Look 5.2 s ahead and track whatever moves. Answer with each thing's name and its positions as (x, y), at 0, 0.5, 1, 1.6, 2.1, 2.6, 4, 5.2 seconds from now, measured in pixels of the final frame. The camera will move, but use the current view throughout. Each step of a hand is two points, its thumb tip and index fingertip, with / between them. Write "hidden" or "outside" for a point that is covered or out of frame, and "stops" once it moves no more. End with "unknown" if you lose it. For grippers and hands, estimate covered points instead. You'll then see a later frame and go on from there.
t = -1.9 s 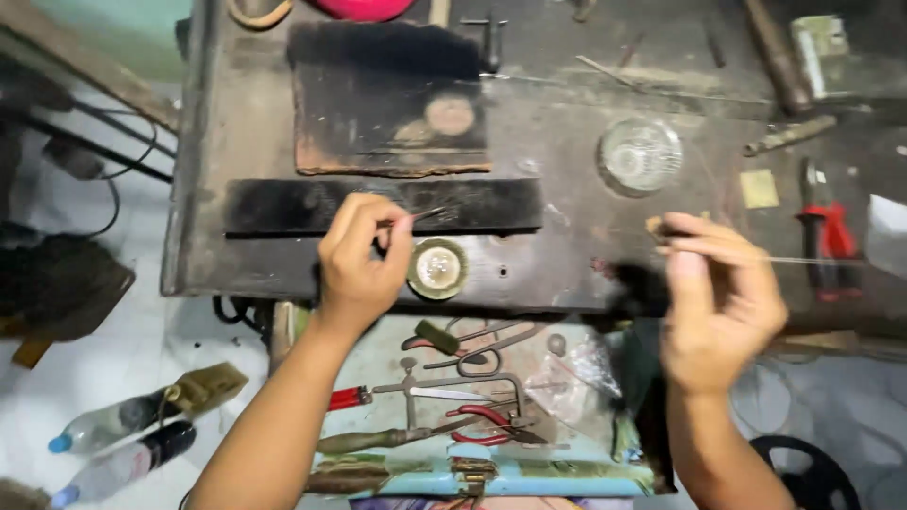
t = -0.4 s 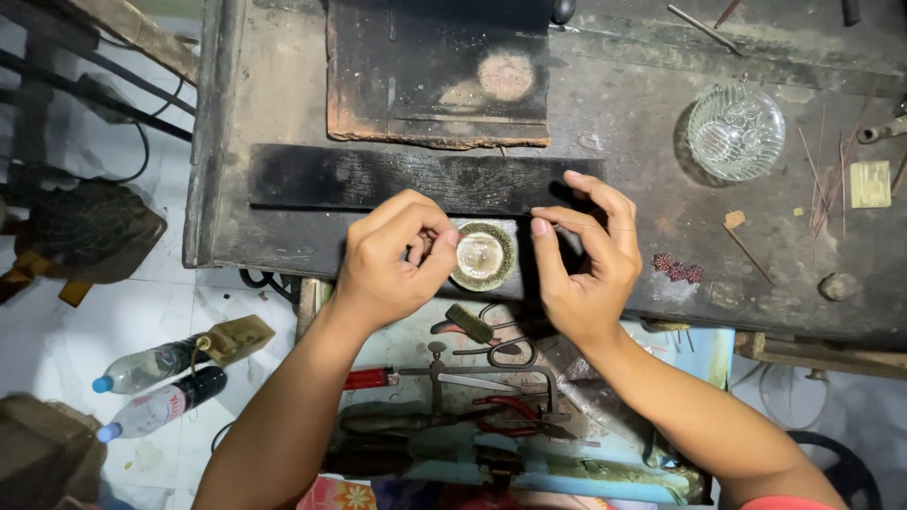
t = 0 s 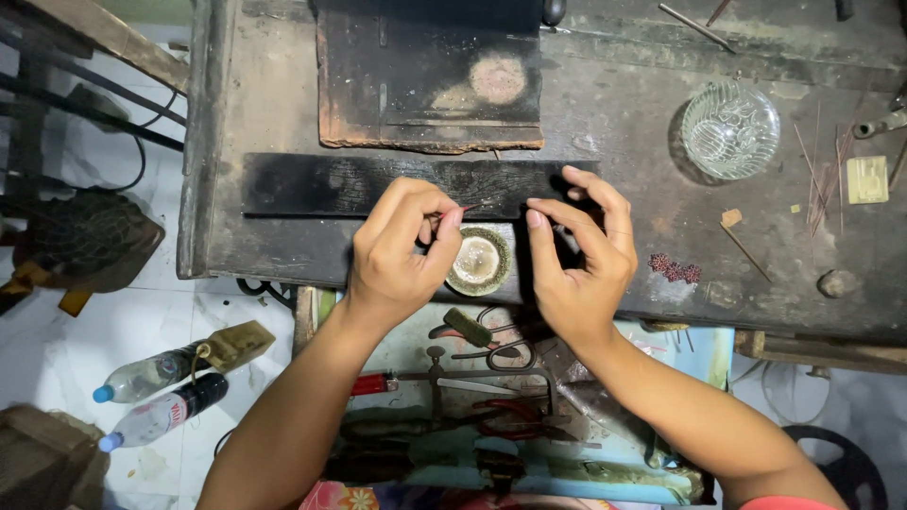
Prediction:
small round greenish bowl: (478, 259) (478, 259) (478, 259) (478, 259) (478, 259) (478, 259) (629, 120) (629, 111)
thin red-handled applicator stick: (465, 208) (469, 204) (468, 204) (469, 203) (468, 203) (461, 209) hidden (616, 88)
light blue tool drawer: (510, 404) (510, 404) (510, 404) (510, 404) (510, 404) (510, 404) (510, 404) (477, 375)
left hand: (451, 205)/(452, 211) (451, 203)/(452, 210) (453, 203)/(453, 209) (452, 204)/(453, 210) (450, 203)/(451, 209) (447, 210)/(446, 220) (630, 170)/(638, 93) (468, 489)/(455, 462)
right hand: (538, 208)/(533, 200) (532, 204)/(528, 195) (529, 205)/(525, 198) (528, 205)/(523, 199) (529, 205)/(525, 198) (544, 207)/(539, 202) (663, 406)/(650, 411) (617, 332)/(601, 328)

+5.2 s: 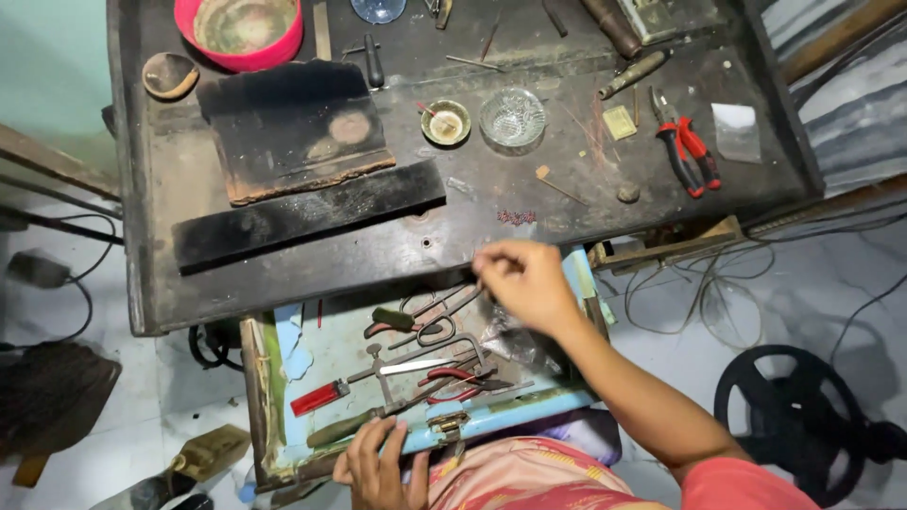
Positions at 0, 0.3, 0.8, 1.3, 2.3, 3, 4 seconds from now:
light blue tool drawer: (425, 368) (432, 367) (438, 322) stops
metal gas torch with hose: hidden hidden hidden hidden (129, 389) hidden (398, 280)
red lighter: (319, 397) (319, 397) (319, 397) (319, 397) (319, 397) (303, 330) (357, 247)
left hand: (428, 449)/(409, 427) (423, 447)/(416, 425) (413, 365)/(379, 329) (68, 234)/(85, 233) (280, 424)/(292, 407) (306, 326)/(305, 310) (338, 218)/(367, 251)
right hand: (484, 267)/(472, 269) (481, 358)/(474, 352) (448, 358)/(449, 351) (504, 363)/(503, 367) (317, 447)/(322, 432) unknown

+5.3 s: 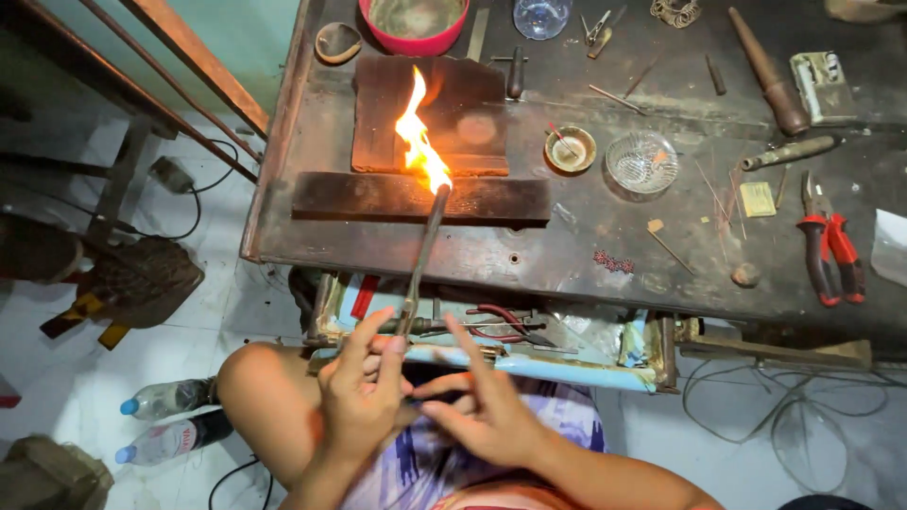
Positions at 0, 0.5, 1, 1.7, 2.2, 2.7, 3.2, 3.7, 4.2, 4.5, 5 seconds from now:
metal gas torch with hose: (418, 276) (409, 278) (417, 271) (413, 271) (414, 270) (411, 267) stops
left hand: (399, 344)/(394, 314) (380, 355)/(379, 311) (385, 350)/(387, 305) (378, 354)/(380, 308) (378, 354)/(380, 308) (369, 360)/(370, 314) stops
right hand: (432, 403)/(451, 318) (532, 319)/(522, 303) (528, 323)/(521, 313) (531, 320)/(525, 309) stops

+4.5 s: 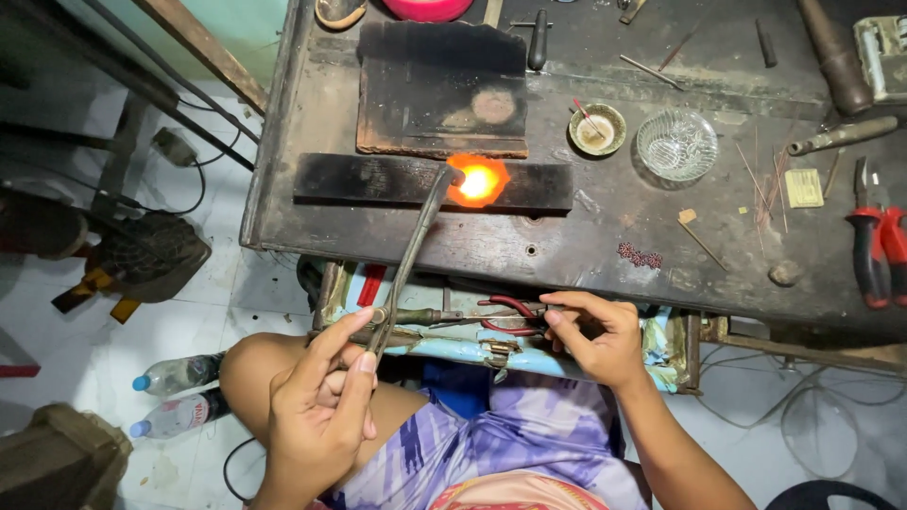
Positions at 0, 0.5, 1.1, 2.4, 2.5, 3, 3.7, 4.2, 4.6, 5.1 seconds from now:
right hand: (549, 313)/(542, 301) (550, 313)/(544, 301) (550, 313)/(544, 301) (548, 313)/(543, 301) (549, 313)/(544, 301) (548, 312)/(543, 301) (440, 387)/(439, 357) (435, 363)/(427, 341) (449, 456)/(428, 416) (557, 318)/(554, 309)

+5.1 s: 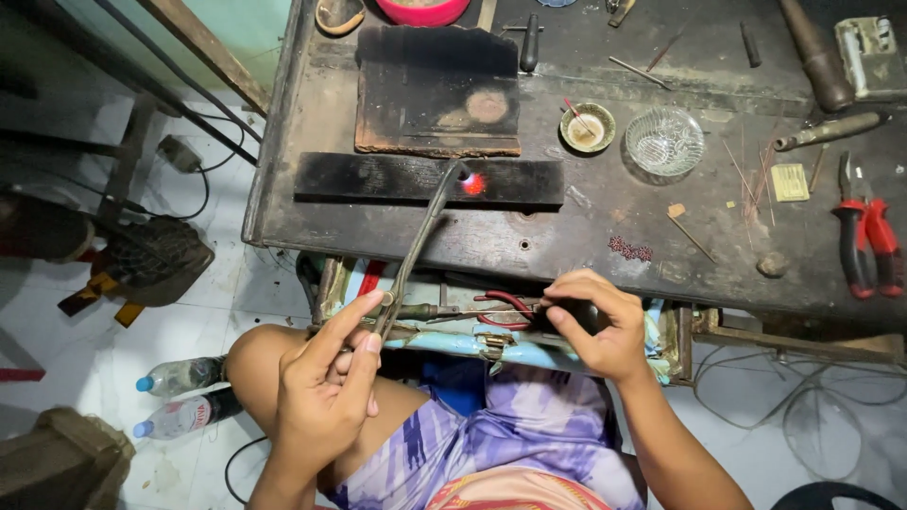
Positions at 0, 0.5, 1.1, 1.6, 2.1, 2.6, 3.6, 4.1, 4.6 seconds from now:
right hand: (549, 307)/(547, 299) (547, 299)/(547, 295) (544, 299)/(543, 295) (531, 334)/(530, 334) (447, 378)/(464, 360) (434, 389)/(437, 350) (572, 309)/(568, 309) (572, 303)/(569, 306) (570, 301)/(568, 303)

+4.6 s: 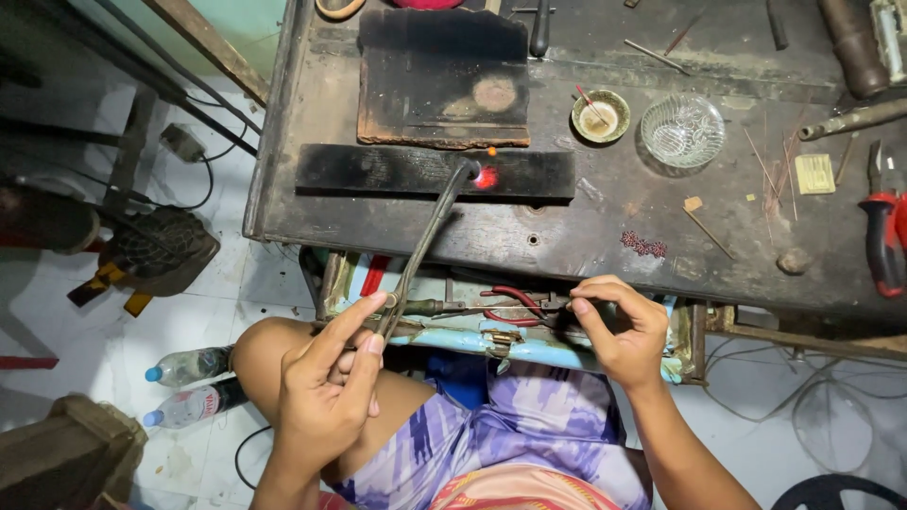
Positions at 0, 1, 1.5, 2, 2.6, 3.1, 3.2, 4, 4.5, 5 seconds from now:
metal gas torch with hose: (418, 255) (416, 257) (418, 255) (426, 256) (431, 256) (425, 253) (423, 254) (416, 247) (408, 252) (42, 207)
left hand: (373, 344)/(379, 295) (371, 345)/(376, 298) (372, 346)/(377, 299) (379, 341)/(388, 295) (382, 343)/(390, 296) (383, 337)/(391, 292) (379, 338)/(387, 293) (376, 331)/(381, 281) (369, 329)/(374, 283) (103, 279)/(52, 254)

